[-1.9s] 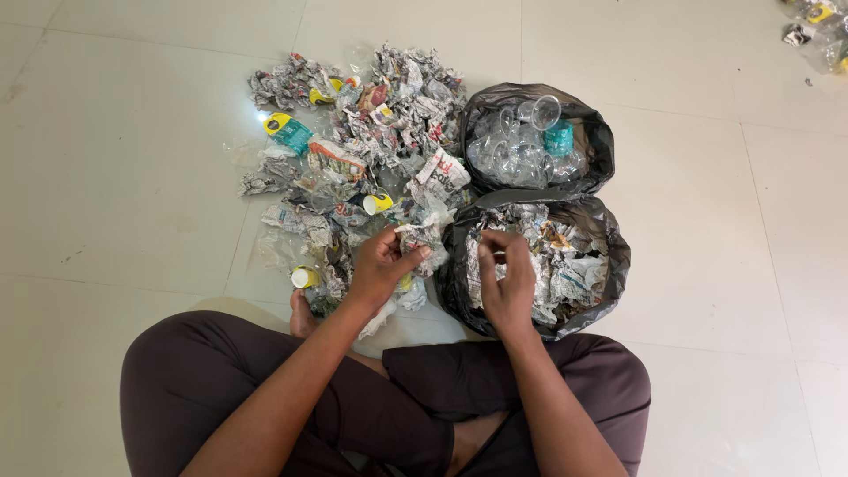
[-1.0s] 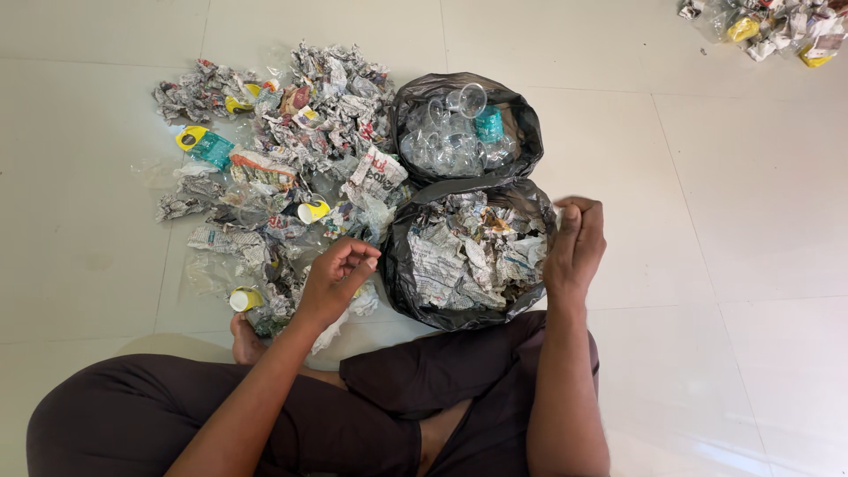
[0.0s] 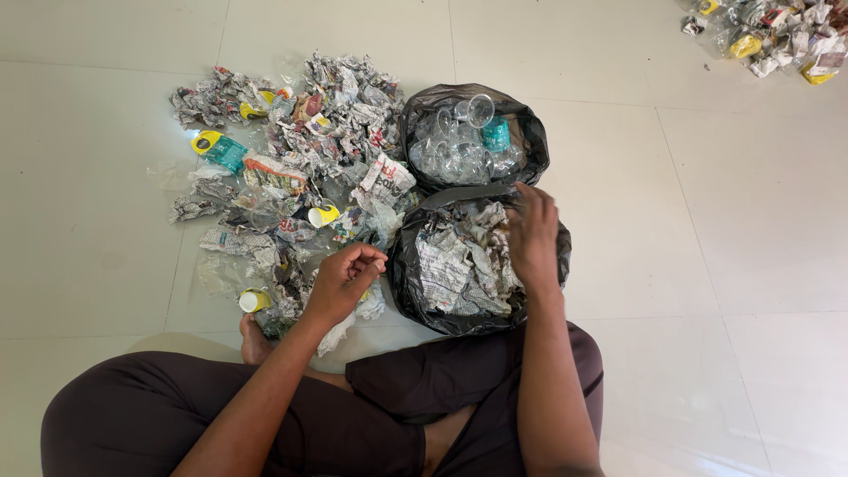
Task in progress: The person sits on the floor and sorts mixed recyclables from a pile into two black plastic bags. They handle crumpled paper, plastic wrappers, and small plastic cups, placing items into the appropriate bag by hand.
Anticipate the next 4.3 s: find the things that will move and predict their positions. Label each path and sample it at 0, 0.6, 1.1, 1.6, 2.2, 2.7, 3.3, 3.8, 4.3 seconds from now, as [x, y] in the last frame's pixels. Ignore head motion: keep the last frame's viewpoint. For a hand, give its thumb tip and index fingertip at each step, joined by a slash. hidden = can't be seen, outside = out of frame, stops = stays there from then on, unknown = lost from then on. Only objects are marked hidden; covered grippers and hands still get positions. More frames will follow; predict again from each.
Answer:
left hand: [380, 265]/[383, 261] [378, 265]/[382, 260] [382, 270]/[384, 263] [383, 273]/[384, 259] [338, 241]/[342, 233] [334, 246]/[334, 239] [344, 293]/[345, 290] [361, 252]/[358, 252] [376, 266]/[364, 226]
right hand: [512, 209]/[519, 183] [450, 238]/[458, 206] [424, 279]/[441, 224] [445, 270]/[442, 225] [437, 282]/[429, 250] [455, 256]/[449, 245] [445, 259]/[443, 247] [394, 284]/[399, 250] [398, 278]/[408, 245]

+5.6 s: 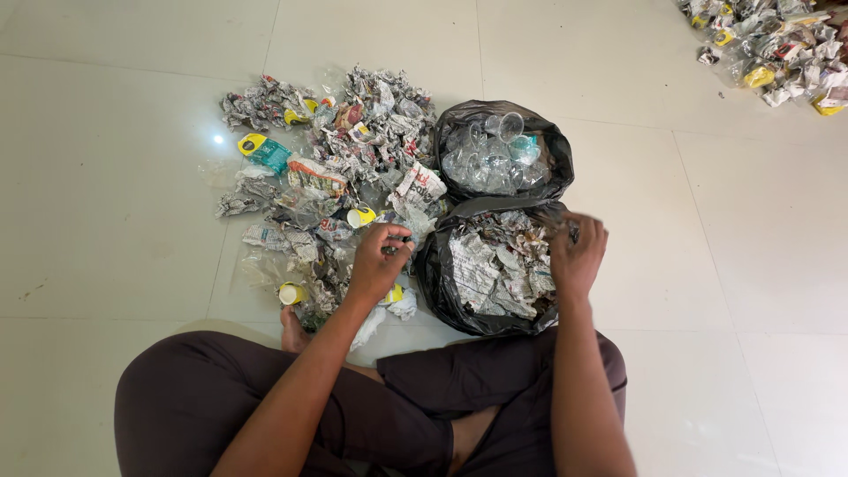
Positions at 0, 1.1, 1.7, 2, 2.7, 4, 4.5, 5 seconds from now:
crumpled white newspaper piece: hidden hidden [404, 248] [411, 259] [432, 265] [562, 235] [606, 240] [583, 221]
left hand: [411, 247]/[407, 236] [358, 301]/[341, 287] [385, 249]/[379, 245] [402, 258]/[395, 254] [413, 258]/[409, 255] [400, 254]/[400, 245] stops
right hand: [563, 228]/[563, 224] [493, 240]/[486, 233] [460, 248]/[453, 239] [417, 275]/[421, 243] [444, 249]/[443, 249] [568, 227]/[553, 230] [628, 226]/[599, 247] [600, 212]/[583, 208]

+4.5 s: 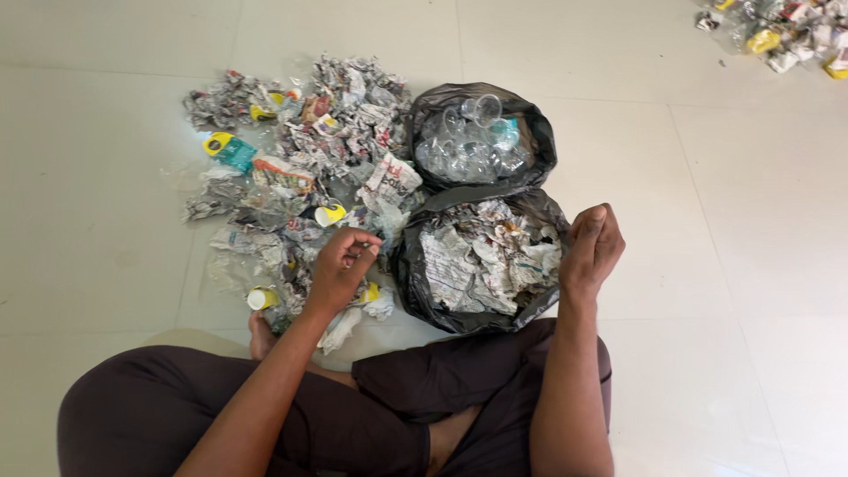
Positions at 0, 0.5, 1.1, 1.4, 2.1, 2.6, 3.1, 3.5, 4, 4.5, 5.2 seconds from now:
crumpled white newspaper piece: [583, 225] [560, 206] [513, 235] hidden hidden hidden hidden hidden hidden hidden hidden
newspaper piece with dark stripe: hidden hidden hidden hidden hidden [355, 228] [394, 253] [401, 248] [405, 252] [388, 239] [523, 221]
left hand: [374, 249]/[374, 245] [376, 251]/[377, 245] [379, 252]/[380, 248] [375, 254]/[378, 247] [363, 262]/[369, 241] [352, 233]/[354, 223] [387, 256]/[383, 251] [380, 259]/[379, 247] [385, 258]/[385, 226] [373, 243]/[366, 221] [384, 262]/[393, 247]
right hand: [604, 209]/[577, 233] [576, 196]/[561, 193] [514, 241]/[510, 225] [525, 231]/[527, 216] [486, 227]/[484, 222] [476, 225]/[472, 220] [401, 260]/[404, 227] [426, 251]/[420, 242] [433, 238]/[451, 233] [435, 234]/[434, 226] [528, 223]/[512, 221]

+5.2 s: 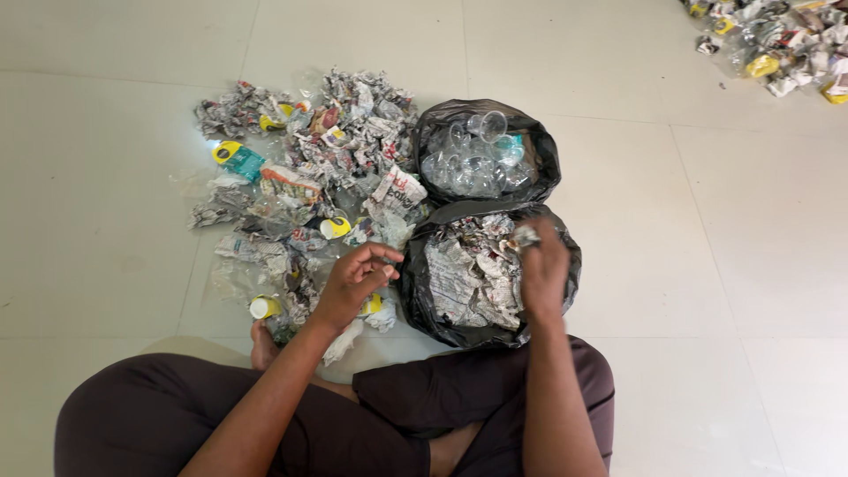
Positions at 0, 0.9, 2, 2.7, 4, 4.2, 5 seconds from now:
newspaper piece with dark stripe: [527, 236] [575, 226] [563, 233] hidden hidden hidden hidden
left hand: [389, 273]/[398, 259] [395, 270]/[401, 264] [390, 271]/[398, 269] [392, 270]/[399, 267] [324, 227]/[319, 218] [309, 216]/[304, 207] [317, 257]/[319, 244]
right hand: [532, 238]/[516, 236] [581, 219]/[570, 218] [562, 225]/[559, 228] [515, 251]/[511, 239] [515, 257]/[514, 249] [503, 259]/[502, 250] [490, 261]/[488, 252]

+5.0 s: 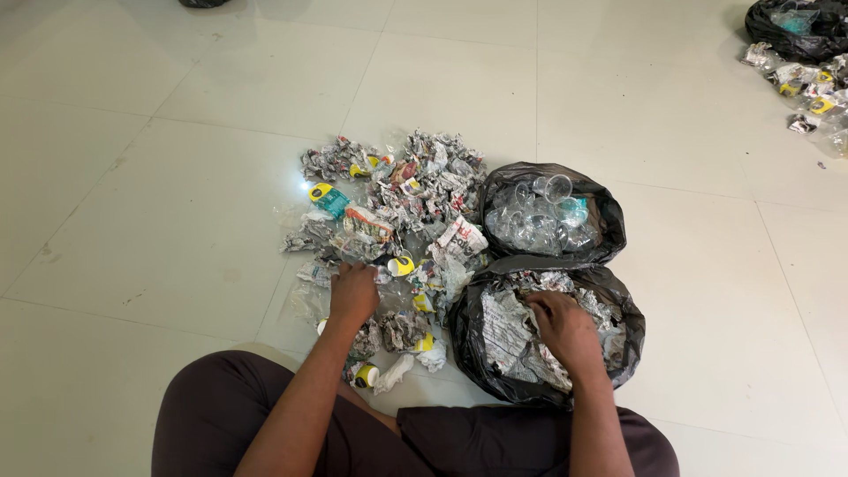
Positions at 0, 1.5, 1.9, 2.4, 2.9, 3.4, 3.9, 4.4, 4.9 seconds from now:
small red and blue printed paper scrap: [351, 269] [437, 287] [446, 295] [525, 296] [660, 292] [647, 294] [658, 293] [633, 287] [564, 303]
left hand: [371, 287]/[374, 275] [440, 310]/[446, 293] [447, 318]/[455, 304] [440, 304]/[444, 297] [444, 309]/[447, 303] stops
right hand: [535, 305]/[533, 297] [437, 330]/[435, 291] [460, 321]/[451, 280] [530, 304]/[521, 294] [655, 280]/[638, 283] [669, 285]/[643, 299] [676, 283]/[649, 294] [625, 275]/[622, 275] [551, 319]/[552, 299]

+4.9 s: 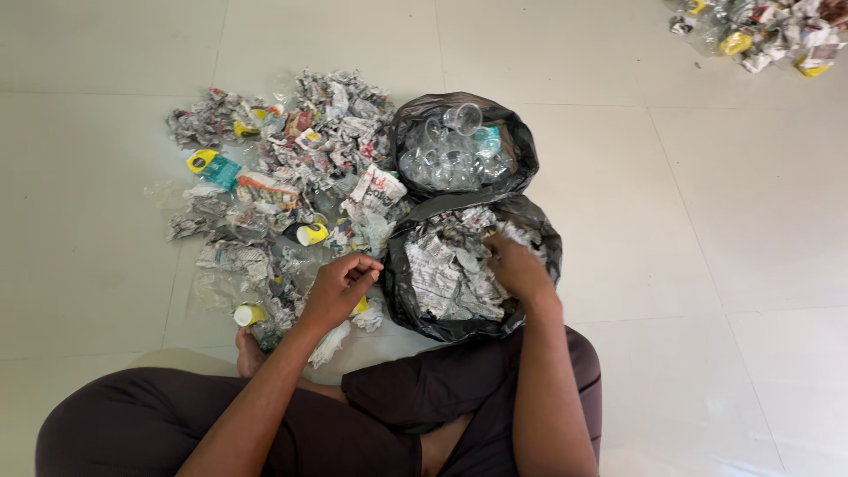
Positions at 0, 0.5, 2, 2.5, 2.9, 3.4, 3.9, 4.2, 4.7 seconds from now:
newspaper piece with pink print: [235, 260] [235, 260] [332, 252] [381, 272] [384, 261] [370, 252] [380, 267] [406, 263] [479, 228]
left hand: [375, 275]/[379, 268] [280, 227]/[272, 217] [311, 240]/[302, 249] [365, 275]/[353, 261] [365, 269]/[364, 256] [355, 257]/[355, 250] [390, 283]/[388, 271] [372, 276]/[380, 262] [373, 272]/[380, 265]
right hand: [487, 262]/[487, 241] [500, 232]/[502, 229] [433, 250]/[429, 245] [396, 265]/[392, 251] [408, 263]/[408, 241] [408, 260]/[409, 249] [396, 283]/[374, 245] [423, 271]/[399, 247] [477, 224]/[470, 223]

